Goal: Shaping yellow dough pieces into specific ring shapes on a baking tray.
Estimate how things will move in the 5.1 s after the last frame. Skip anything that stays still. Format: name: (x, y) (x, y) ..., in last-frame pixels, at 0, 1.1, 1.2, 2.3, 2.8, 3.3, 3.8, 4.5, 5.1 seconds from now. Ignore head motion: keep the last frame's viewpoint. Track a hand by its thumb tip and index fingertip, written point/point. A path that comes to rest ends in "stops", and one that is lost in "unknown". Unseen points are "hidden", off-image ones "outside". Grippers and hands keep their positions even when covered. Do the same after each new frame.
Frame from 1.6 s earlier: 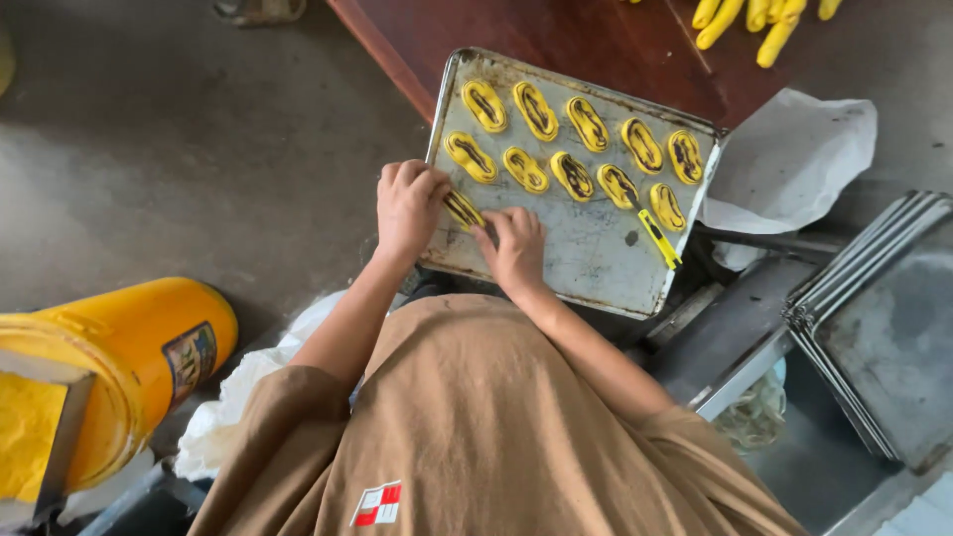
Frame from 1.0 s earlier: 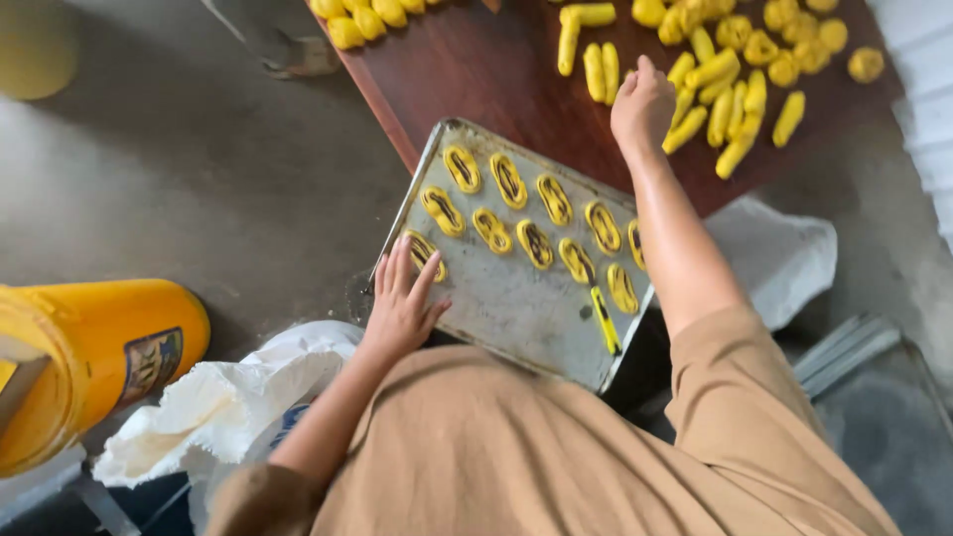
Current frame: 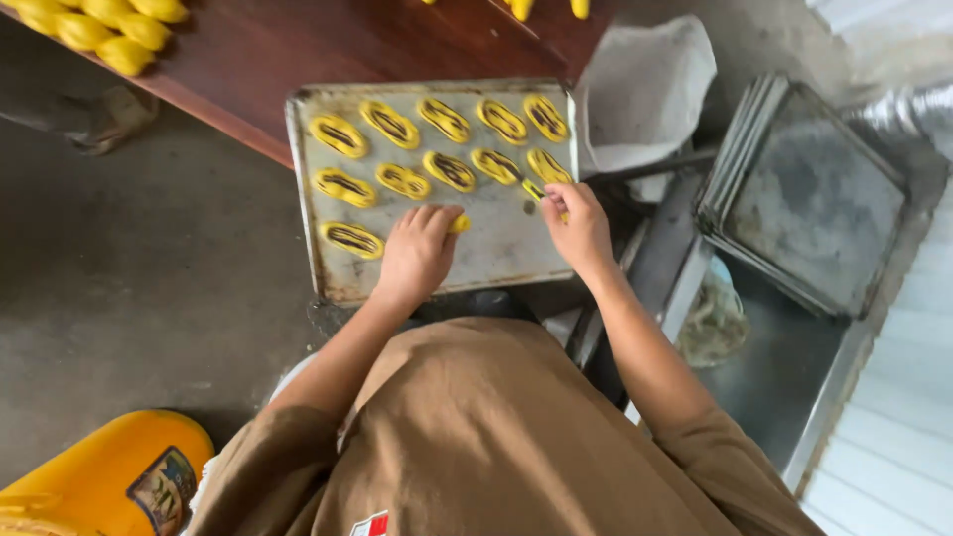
yellow utility knife: (538, 192) (567, 210) (563, 214) (495, 218) (486, 216) (490, 227) (575, 187) stops
yellow dough piece: (453, 223) (424, 193) (449, 199) (467, 198) (470, 198) (468, 205) (464, 202) (468, 208) (446, 193)
left hand: (456, 234)/(455, 214) (441, 223)/(442, 208) (448, 239)/(467, 220) (464, 185)/(460, 182) (465, 183)/(460, 179) (463, 184)/(456, 181) (465, 186)/(457, 191) (431, 195)/(430, 180) (451, 220)/(457, 193)
right hand: (542, 203)/(547, 185) (572, 229)/(559, 214) (569, 226)/(552, 215) (500, 263)/(493, 217) (491, 257)/(486, 213) (502, 268)/(492, 228) (515, 213)/(534, 173) (478, 218)/(472, 196) (494, 140)/(500, 139)

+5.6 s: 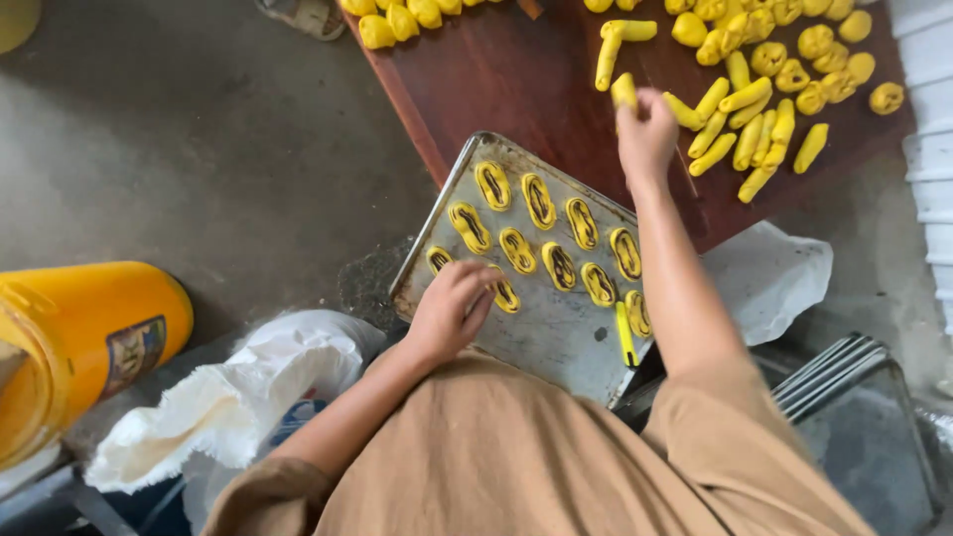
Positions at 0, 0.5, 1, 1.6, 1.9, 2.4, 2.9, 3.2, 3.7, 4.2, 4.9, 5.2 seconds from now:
yellow utility knife: (624, 331) (627, 317) (618, 306) (577, 356) (562, 348) (549, 339) (600, 331) (643, 325) stops
yellow dough piece: (624, 94) (585, 320) (572, 335) (552, 332) (551, 333) (555, 338) (555, 340) (581, 341) (581, 346) (596, 333) (622, 339) (593, 323)
left hand: (494, 298)/(505, 278) (561, 324)/(574, 311) (553, 338)/(554, 323) (532, 308)/(528, 300) (533, 309)/(526, 303) (536, 312)/(530, 306) (545, 335)/(543, 314) (595, 332)/(583, 317) (569, 317)/(562, 312) (561, 307)/(556, 294) (587, 315)/(599, 300) (568, 378)/(590, 328)
right hand: (622, 103)/(624, 100) (628, 324)/(643, 313) (615, 325)/(623, 305) (586, 392)/(587, 361) (569, 383)/(566, 352) (563, 378)/(555, 344) (614, 375)/(609, 344) (615, 347)/(611, 321) (578, 335)/(568, 317) (592, 342)/(590, 320) (601, 342)/(614, 331) (679, 212)/(693, 196)

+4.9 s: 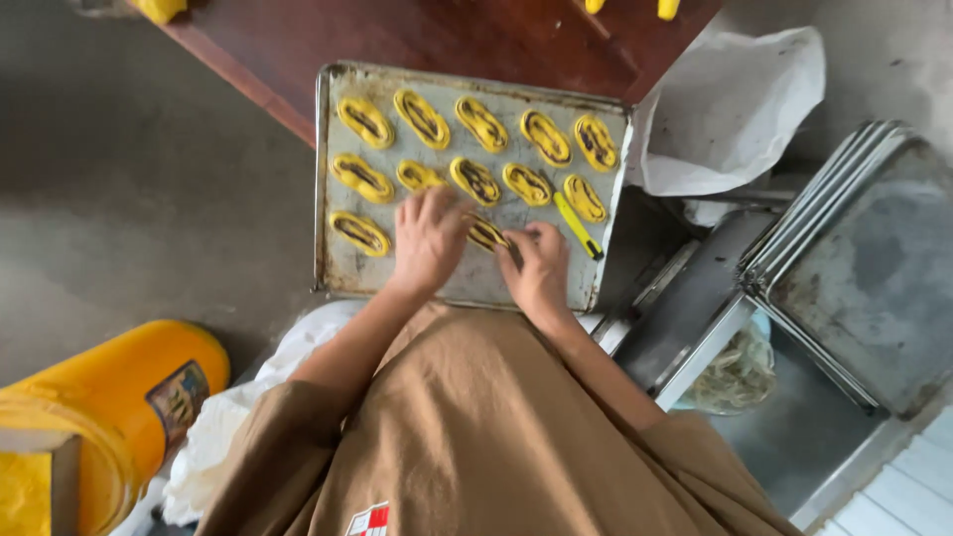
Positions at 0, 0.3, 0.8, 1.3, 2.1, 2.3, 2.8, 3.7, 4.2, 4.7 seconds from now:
yellow utility knife: (576, 223) (576, 223) (576, 223) (502, 238) (493, 212) (502, 221) (484, 273) (465, 268) (484, 288) (511, 131)
yellow dough piece: (484, 234) (469, 229) (395, 250) stops
yellow dough piece: outside outside (485, 1) (444, 274) (443, 254) (443, 254) (449, 260) (453, 257) (451, 258) hidden
left hand: (468, 223)/(470, 202) (484, 297)/(490, 238) (395, 235)/(379, 203) (441, 287)/(441, 259) (466, 294)/(468, 285) (471, 286)/(469, 274) (448, 250)/(442, 241) (443, 245)/(437, 240) (442, 245)/(436, 241) (504, 289)/(492, 278)
right hand: (501, 249)/(509, 233) (524, 75)/(528, 50) outside (511, 246)/(514, 236) (502, 231)/(500, 201) (520, 233)/(507, 210) (501, 315)/(491, 272) (487, 310)/(470, 268) (506, 320)/(486, 284) (531, 135)/(532, 98)

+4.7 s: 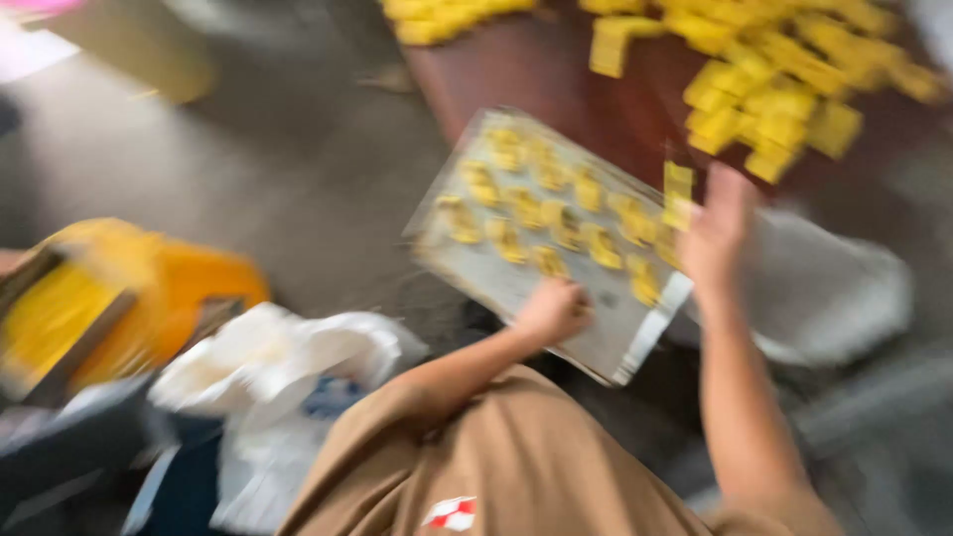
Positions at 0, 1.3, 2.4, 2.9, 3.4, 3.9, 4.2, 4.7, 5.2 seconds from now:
yellow utility knife: (677, 194) (686, 161) stops
yellow dough piece: (505, 240) (505, 240) (505, 240) (506, 209) (511, 220) (507, 220) (472, 225) stops
yellow dough piece: (549, 264) (549, 264) (534, 248) stops
yellow dough piece: hidden (579, 283) (590, 275) (593, 270) (598, 270) (598, 270) (562, 262) (568, 269) (573, 262)
left hand: (587, 321)/(581, 308) (572, 260)/(575, 254) (525, 229)/(525, 228) (491, 204)/(485, 194) (499, 208)/(493, 198) (487, 206)/(495, 197) (523, 246)/(534, 226) (559, 252)/(563, 243) (565, 282)/(576, 246)
right hand: (689, 204)/(707, 177) (590, 303)/(599, 300) (545, 272)/(551, 267) (600, 288)/(605, 274) (527, 258)/(528, 247) (515, 256)/(511, 232) (577, 284)/(596, 262) (576, 299)/(583, 284) (563, 306)/(583, 268)

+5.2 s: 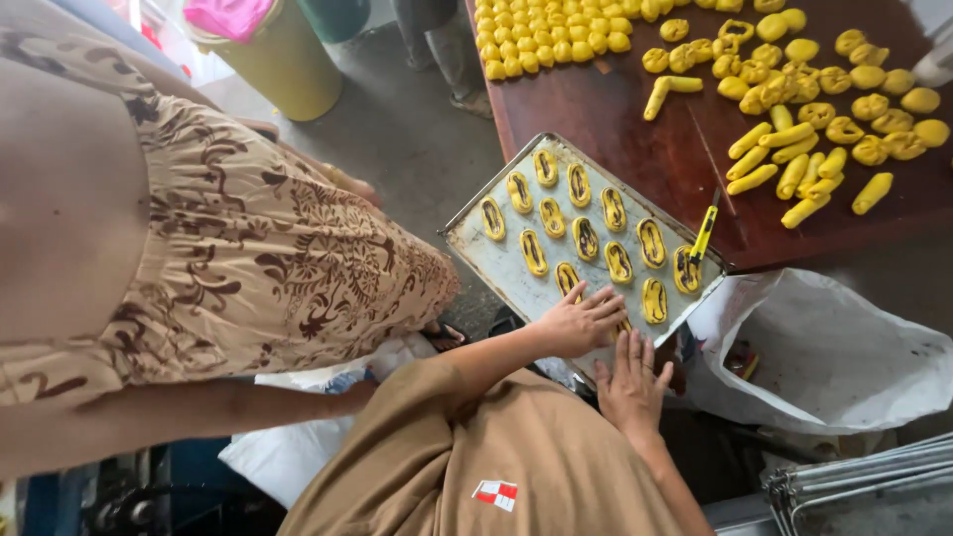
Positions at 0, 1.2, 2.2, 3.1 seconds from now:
metal baking tray: (584, 261) (571, 277) (593, 284) (626, 359)
yellow dough piece: (619, 325) (631, 366) stops
left hand: (605, 341)/(625, 310) (476, 206)/(468, 215) (468, 226)/(466, 225) (450, 282)/(452, 299)
right hand: (598, 364)/(625, 332) (712, 366)/(716, 369) (645, 410)/(649, 401) (747, 521)/(728, 462)

